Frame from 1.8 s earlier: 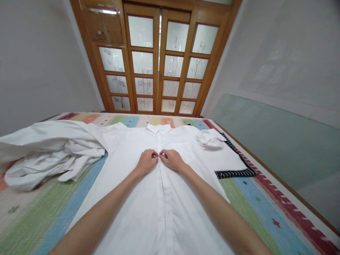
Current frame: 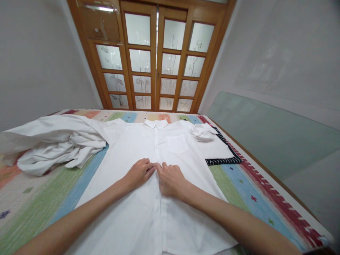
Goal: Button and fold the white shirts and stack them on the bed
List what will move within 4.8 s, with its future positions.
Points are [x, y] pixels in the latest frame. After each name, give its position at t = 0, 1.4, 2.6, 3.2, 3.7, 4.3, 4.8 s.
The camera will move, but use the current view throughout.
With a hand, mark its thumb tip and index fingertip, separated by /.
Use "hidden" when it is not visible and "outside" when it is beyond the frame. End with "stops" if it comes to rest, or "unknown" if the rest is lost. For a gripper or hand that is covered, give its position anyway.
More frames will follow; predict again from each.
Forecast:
right hand: [163, 181]/[158, 170] [168, 254]/[166, 248] [158, 179]/[157, 178] [157, 172]/[155, 164] [156, 168]/[156, 164] [156, 168]/[159, 169] [158, 167]/[159, 169]

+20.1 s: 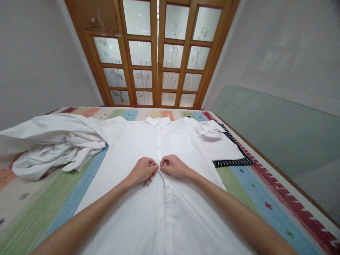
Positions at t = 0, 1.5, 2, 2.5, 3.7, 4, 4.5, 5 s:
white short-sleeved shirt with chest pocket: [160, 175] [160, 175] [160, 176] [160, 177] [161, 182] stops
left hand: [157, 169]/[157, 172] [157, 175]/[160, 178] [157, 176]/[158, 179] [158, 185]/[155, 184] [157, 206]/[156, 210] [156, 211]/[158, 210] [160, 208]/[159, 211] [159, 208]/[158, 211]
right hand: [163, 169]/[161, 169] [162, 170]/[161, 171] [161, 169]/[160, 168] [165, 176]/[162, 178] [172, 240]/[175, 235] outside/[167, 253] [157, 216]/[167, 210] [168, 207]/[166, 209]

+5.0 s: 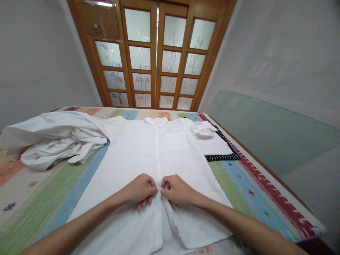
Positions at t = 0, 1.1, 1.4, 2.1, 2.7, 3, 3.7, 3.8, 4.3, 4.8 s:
left hand: [156, 193]/[155, 196] [159, 191]/[155, 198] [158, 188]/[157, 194] [163, 188]/[159, 192] [159, 191]/[157, 194] [158, 190]/[156, 193] [153, 193]/[153, 189] [153, 194]/[154, 186] [157, 229]/[163, 180] [155, 200]/[161, 169]
right hand: [164, 193]/[163, 194] [164, 189]/[161, 193] [164, 186]/[161, 193] [163, 187]/[163, 196] [165, 193]/[161, 195] [163, 192]/[162, 196] [164, 188]/[161, 188] [164, 186]/[160, 186] [164, 202]/[166, 201] [157, 235]/[158, 203]

